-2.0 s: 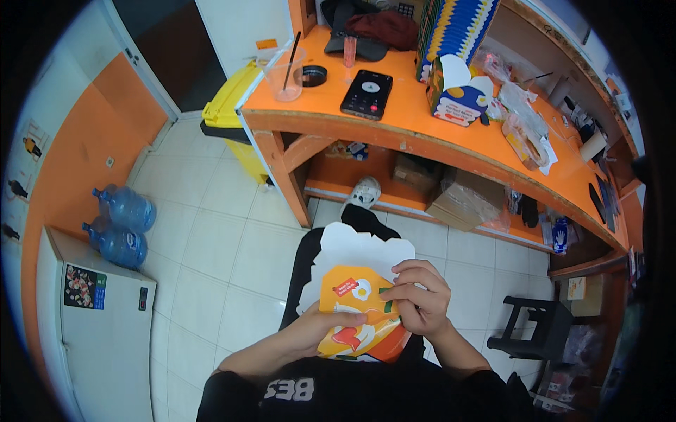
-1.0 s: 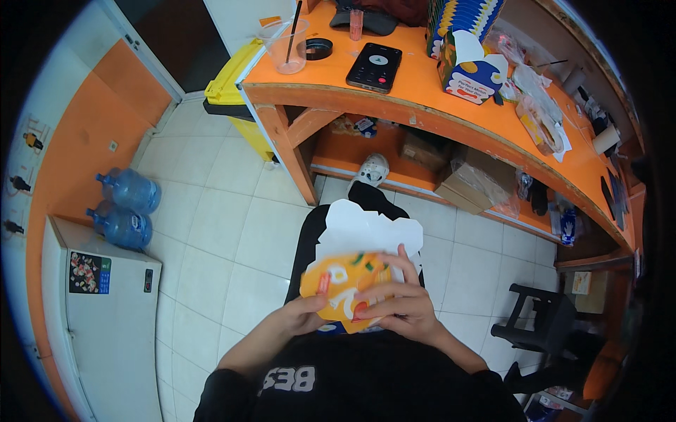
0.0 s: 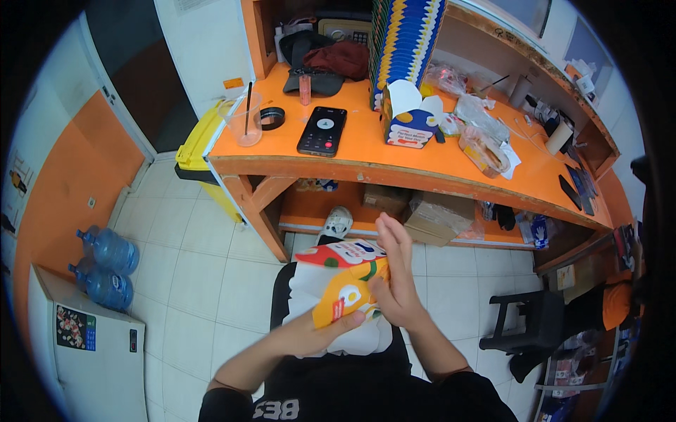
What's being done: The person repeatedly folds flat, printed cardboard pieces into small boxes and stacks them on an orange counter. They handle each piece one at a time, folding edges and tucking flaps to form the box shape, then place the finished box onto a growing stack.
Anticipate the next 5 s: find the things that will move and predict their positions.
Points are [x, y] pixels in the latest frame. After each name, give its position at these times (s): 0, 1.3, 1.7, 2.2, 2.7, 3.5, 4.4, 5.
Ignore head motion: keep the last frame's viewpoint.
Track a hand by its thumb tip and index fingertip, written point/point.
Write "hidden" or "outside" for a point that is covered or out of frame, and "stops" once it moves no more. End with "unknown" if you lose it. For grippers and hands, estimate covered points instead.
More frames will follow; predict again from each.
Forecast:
printed cardboard food box: [349, 280] [407, 106] [411, 118] [418, 121] stops
printed cardboard food box: [343, 316] [343, 316] [343, 316] [343, 316] [343, 316] [341, 308] [373, 300] [350, 249]
left hand: [362, 313]/[369, 297] [399, 77]/[380, 60] [397, 87]/[382, 87] [329, 342]/[312, 301] [334, 337]/[317, 301] [335, 359]/[340, 320] [325, 345]/[330, 322] [304, 309]/[306, 296]
right hand: [347, 285]/[377, 217] [424, 88]/[434, 87] [422, 95]/[436, 87] [364, 319]/[388, 302] [385, 319]/[396, 314] [388, 317]/[394, 317] [366, 317]/[380, 309] [386, 305]/[391, 291]

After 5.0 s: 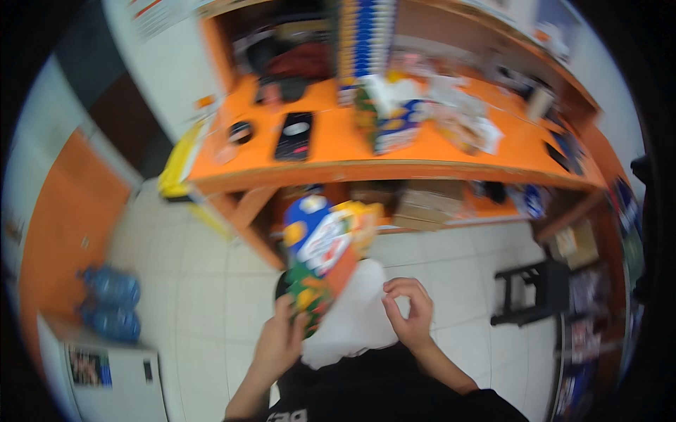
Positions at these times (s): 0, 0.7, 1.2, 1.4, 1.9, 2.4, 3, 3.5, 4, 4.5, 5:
printed cardboard food box: [325, 253] [334, 326] [313, 322] [306, 332] [314, 339] [330, 275] [280, 308] [297, 275] [322, 324] [330, 293] [319, 324]
left hand: [300, 318]/[301, 304] [331, 336]/[324, 300] [327, 321]/[329, 302] [333, 335]/[335, 318] [338, 337]/[336, 322] [322, 337]/[324, 324] [294, 337]/[310, 293] [307, 284]/[325, 271] [305, 273]/[344, 286] [324, 325]/[327, 313] [321, 303]/[294, 283]
right hand: [382, 300]/[385, 285] [343, 319]/[335, 286] [351, 289]/[343, 275] [354, 320]/[342, 314] [359, 326]/[333, 300] [355, 285]/[355, 259] [339, 333]/[335, 329] [339, 285]/[347, 289] [336, 324]/[312, 277] [353, 267]/[359, 242] [335, 296]/[329, 287]

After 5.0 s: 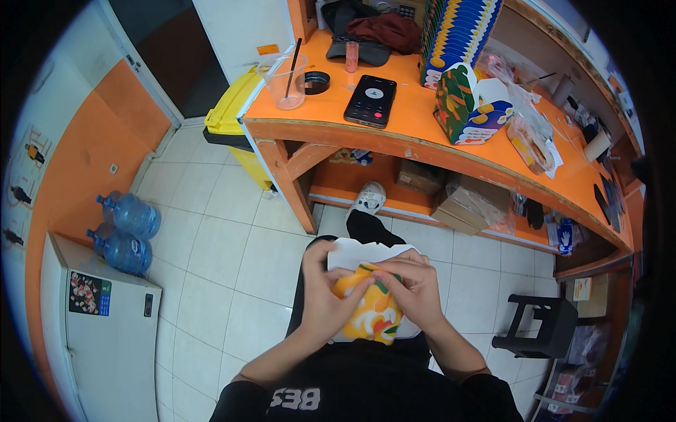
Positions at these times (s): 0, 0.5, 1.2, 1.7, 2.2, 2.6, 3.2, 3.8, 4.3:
printed cardboard food box: [368, 304] [357, 324] [353, 336] [352, 328] [393, 277] [364, 269] [381, 267] [512, 46] [465, 80]
left hand: [363, 279]/[343, 252] [365, 324]/[365, 307] [338, 350]/[343, 340] [345, 328]/[351, 314] [363, 291]/[373, 273] [386, 295]/[393, 270] [407, 299]/[412, 273] [474, 87]/[418, 60] [445, 61]/[438, 54]
right hand: [381, 276]/[377, 265] [391, 316]/[382, 305] [363, 339]/[357, 323] [360, 322]/[360, 300] [407, 295]/[402, 287] [397, 298]/[411, 291] [411, 263]/[453, 228] [536, 62]/[523, 50] [481, 66]/[468, 65]

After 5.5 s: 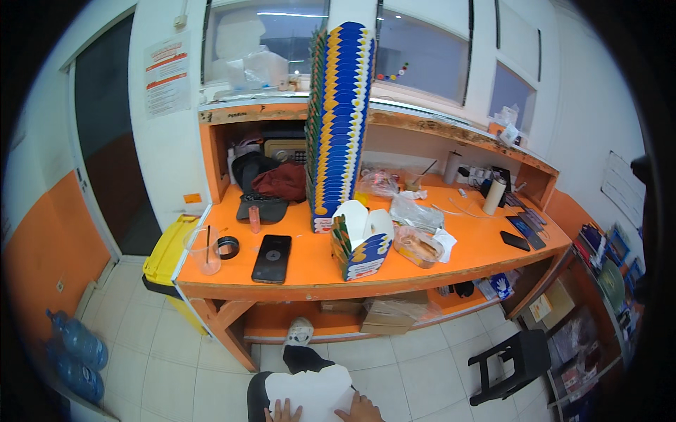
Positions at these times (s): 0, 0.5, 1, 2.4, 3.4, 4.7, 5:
printed cardboard food box: [311, 392] [316, 400] [327, 392] [220, 410] [227, 401] [222, 380] [232, 380]
left hand: outside/[301, 406] outside/[301, 408] outside/[322, 404] [296, 415]/[301, 399] [273, 413]/[273, 398] [268, 403]/[274, 382] [272, 390]/[284, 375]
right hand: [336, 413]/[356, 391] [350, 408]/[362, 404] [348, 384]/[344, 389] [321, 406]/[308, 402] [289, 306]/[282, 285] [297, 406]/[294, 402] [294, 390]/[303, 392]

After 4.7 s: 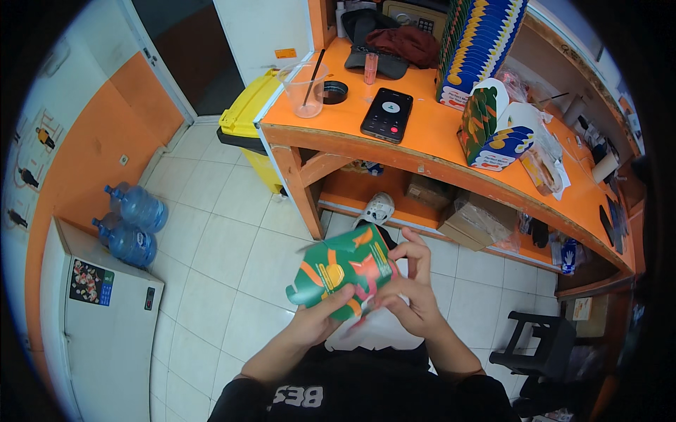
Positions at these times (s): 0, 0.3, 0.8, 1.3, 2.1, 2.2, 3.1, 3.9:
printed cardboard food box: [343, 272] [353, 266] [369, 282] [399, 251] [360, 321] [365, 332] [365, 345] [371, 274]
left hand: [343, 290]/[357, 264] [355, 275]/[371, 258] [370, 278]/[385, 272] [364, 301]/[362, 277] [366, 332]/[368, 311] [368, 338]/[371, 318] [348, 331]/[361, 331] [370, 278]/[376, 265]
right hand: [377, 304]/[375, 298] [381, 280]/[388, 286] [377, 282]/[385, 227] [418, 253]/[435, 227] [397, 315]/[387, 307] [398, 326]/[391, 321] [376, 339]/[371, 333] [391, 279]/[401, 285]

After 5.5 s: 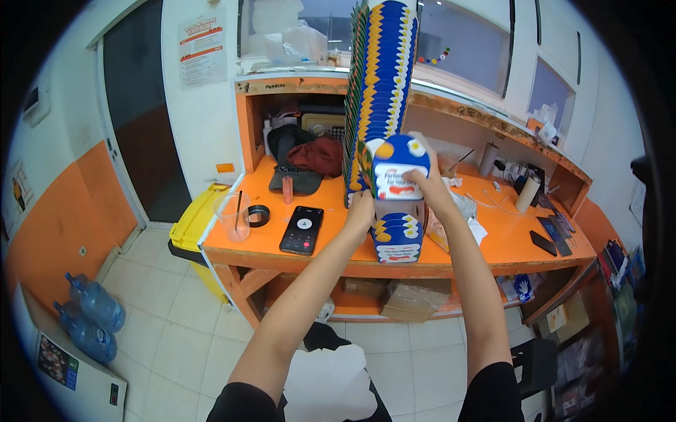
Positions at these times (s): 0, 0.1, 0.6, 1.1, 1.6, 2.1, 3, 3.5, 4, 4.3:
printed cardboard food box: [395, 169] [401, 173] [401, 192] [399, 186] [397, 195] [399, 212] [393, 212] stops
printed cardboard food box: [328, 384] [328, 384] [328, 384] [328, 384] [328, 384] [328, 384] [328, 384] [317, 366] [295, 386] [269, 371]
left hand: [368, 193]/[373, 195] [369, 195]/[373, 199] [371, 176]/[381, 183] [368, 168]/[359, 157] [370, 179]/[359, 172] [375, 203]/[367, 190] [320, 402]/[300, 369] [309, 407]/[323, 379] [310, 399]/[318, 381] [286, 409]/[308, 371]
right hand: [406, 181]/[415, 152] [409, 180]/[415, 164] [408, 204]/[412, 182] [424, 166]/[421, 168] [410, 178]/[410, 183] [415, 204]/[427, 193] [345, 398]/[370, 375] [375, 350]/[361, 351] [332, 389]/[323, 372] [329, 390]/[324, 383]

